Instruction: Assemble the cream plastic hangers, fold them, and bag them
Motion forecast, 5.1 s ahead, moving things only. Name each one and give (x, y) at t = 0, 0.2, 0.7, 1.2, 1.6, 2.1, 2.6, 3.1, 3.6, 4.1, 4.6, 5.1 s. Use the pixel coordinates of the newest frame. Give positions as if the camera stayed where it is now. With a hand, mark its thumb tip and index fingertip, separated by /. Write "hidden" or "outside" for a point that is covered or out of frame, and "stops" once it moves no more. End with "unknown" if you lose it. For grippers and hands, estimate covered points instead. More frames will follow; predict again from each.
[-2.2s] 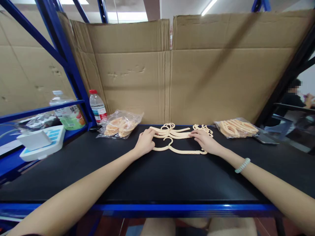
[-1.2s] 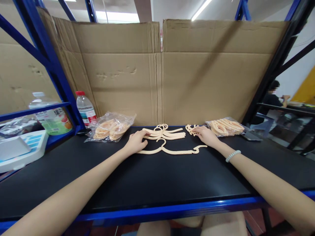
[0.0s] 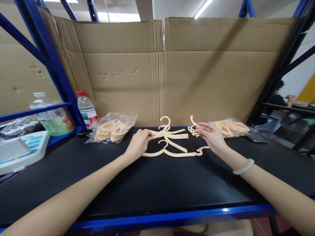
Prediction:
cream plastic hanger body: (165, 135) (166, 133) (162, 133) (163, 136) (164, 137) (163, 133) (164, 146) (164, 150) (164, 152) (165, 152) (166, 149) (166, 148)
small cream hanger end piece: (194, 123) (196, 124) (199, 130) (197, 134) (196, 135) (200, 130) (206, 134) (201, 153) (200, 152) hidden hidden hidden
left hand: (150, 137)/(152, 138) (150, 139)/(154, 138) (150, 140)/(154, 139) (150, 141)/(155, 140) (151, 141)/(156, 140) (152, 141)/(157, 139) (142, 152)/(146, 154) (142, 157)/(146, 160) (145, 158)/(147, 159) (151, 159)/(153, 156) (154, 155)/(155, 153) (153, 154)/(156, 152)
right hand: (197, 129)/(198, 124) (194, 134)/(195, 124) (191, 136)/(192, 136) (189, 138)/(191, 140) (188, 139)/(192, 140) (190, 135)/(193, 136) (202, 134)/(200, 133) (200, 153)/(199, 153) (199, 152)/(201, 152) (183, 163)/(182, 157) (183, 157)/(184, 154) (184, 156)/(184, 153)

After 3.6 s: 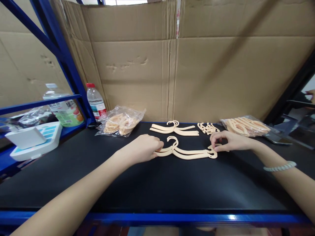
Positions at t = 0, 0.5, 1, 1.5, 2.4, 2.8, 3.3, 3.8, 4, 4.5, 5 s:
cream plastic hanger body: (175, 132) (175, 132) (175, 132) (175, 132) (175, 132) (175, 132) (175, 132) (175, 132) (175, 131) (174, 124) (176, 126)
small cream hanger end piece: (213, 150) hidden hidden hidden hidden hidden (210, 142) stops
small cream hanger end piece: hidden hidden hidden hidden hidden hidden hidden hidden (212, 129) (217, 123) (216, 123)
left hand: (155, 153)/(157, 154) (160, 154)/(163, 152) (163, 150)/(164, 148) (163, 149)/(165, 147) (162, 152)/(165, 148) (150, 130)/(153, 130) (151, 130)/(156, 130) (154, 131)/(156, 131) (155, 130)/(155, 132) (151, 127)/(152, 128) (153, 132)/(153, 133)
right hand: (212, 150)/(214, 150) (195, 161)/(193, 154) (195, 154)/(195, 151) (195, 153)/(195, 150) (196, 153)/(195, 152) (193, 147)/(192, 146) (215, 128)/(212, 129) (215, 131)/(209, 129) (213, 131)/(208, 130) (214, 124)/(213, 124) (214, 120)/(216, 121)

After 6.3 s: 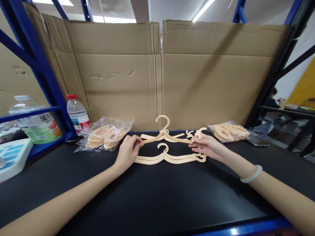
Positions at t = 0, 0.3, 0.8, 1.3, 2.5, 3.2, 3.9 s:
cream plastic hanger body: (163, 136) (165, 137) (165, 137) (165, 136) (165, 164) (165, 164) (168, 161)
small cream hanger end piece: (199, 133) (197, 136) (197, 137) (200, 135) (204, 156) stops
left hand: (141, 143)/(141, 144) (141, 143)/(142, 144) (140, 145)/(142, 146) (146, 147)/(147, 147) (136, 165)/(133, 168) (138, 165)/(138, 161) (168, 184)/(166, 159)
right hand: (193, 138)/(194, 140) (190, 142)/(194, 142) (191, 146)/(196, 144) (193, 140)/(198, 140) (205, 155)/(206, 154) (195, 149)/(190, 143) (180, 172)/(175, 150)

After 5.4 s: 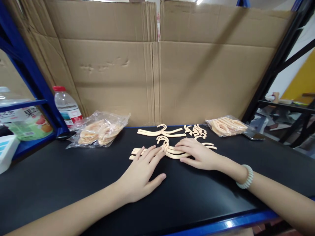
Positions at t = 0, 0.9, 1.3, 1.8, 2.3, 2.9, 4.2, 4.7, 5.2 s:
cream plastic hanger body: (162, 134) (162, 134) (162, 134) (163, 134) (161, 132) (161, 127) (165, 132) stops
small cream hanger end piece: hidden (188, 129) (188, 129) (189, 129) (191, 123) (198, 127) (203, 125) (198, 131) (198, 132)
left hand: (163, 174)/(168, 152) (138, 136)/(142, 130) (141, 139)/(146, 134) (143, 138)/(145, 137) (141, 138)/(141, 140) (142, 138)/(141, 139) (144, 142)/(141, 143) stops
right hand: (182, 159)/(173, 152) (196, 130)/(190, 127) (200, 135)/(185, 134) (199, 136)/(185, 134) (196, 128)/(187, 123) (202, 121)/(198, 127) (197, 131)/(197, 131) (194, 134)/(197, 137) (192, 136)/(198, 137)

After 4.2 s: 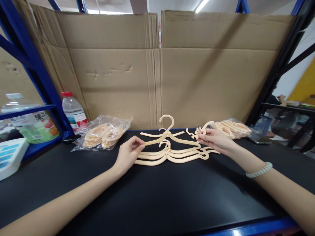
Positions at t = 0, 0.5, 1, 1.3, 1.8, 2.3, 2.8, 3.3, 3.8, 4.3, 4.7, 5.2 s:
cream plastic hanger body: (167, 135) (167, 134) (168, 136) (168, 137) (168, 135) (166, 133) (164, 138) (167, 154) (169, 163) (167, 163) (168, 160) (167, 158)
small cream hanger end piece: (205, 128) (200, 135) (200, 136) (200, 134) (202, 132) (203, 130) (205, 132) (208, 148) (209, 156) hidden hidden hidden
left hand: (146, 145)/(142, 146) (145, 145)/(141, 146) (144, 146)/(141, 146) (144, 145)/(141, 146) (145, 146)/(142, 147) (146, 145)/(144, 146) (141, 147)/(140, 150) (139, 160)/(136, 164) (140, 164)/(138, 167) (170, 186)/(167, 160) (163, 171)/(163, 154) (161, 168)/(161, 151)
right hand: (199, 135)/(199, 134) (195, 137)/(199, 140) (194, 140)/(200, 141) (193, 140)/(199, 141) (193, 139)/(200, 139) (193, 136)/(198, 136) (206, 127)/(202, 128) (209, 145)/(207, 143) (210, 152)/(208, 150) (180, 169)/(174, 149) (183, 164)/(176, 149) (184, 161)/(180, 144)

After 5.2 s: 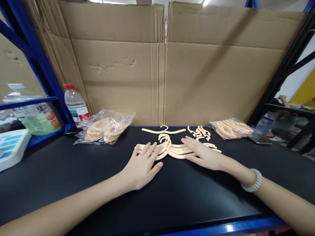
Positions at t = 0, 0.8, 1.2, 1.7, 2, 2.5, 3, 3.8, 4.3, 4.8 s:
cream plastic hanger body: (164, 131) (164, 131) (164, 131) (164, 131) (164, 131) (164, 131) (164, 131) (164, 131) (165, 131) (164, 117)
small cream hanger end piece: hidden hidden hidden hidden hidden hidden (210, 136) (212, 128) (217, 123) (217, 115)
left hand: (163, 163)/(162, 147) (164, 163)/(163, 146) (163, 164)/(159, 146) (160, 164)/(160, 164) (162, 165)/(160, 166) (162, 164)/(162, 165) (161, 162)/(164, 162) (146, 134)/(147, 134) (156, 132)/(156, 129) (149, 127)/(150, 126)
right hand: (185, 157)/(181, 141) (187, 154)/(185, 142) (187, 154)/(185, 141) (186, 156)/(179, 144) (185, 160)/(177, 151) (193, 141)/(187, 138) (211, 141)/(209, 139) (213, 124)/(212, 126) (219, 119)/(219, 120) (212, 124)/(217, 113)

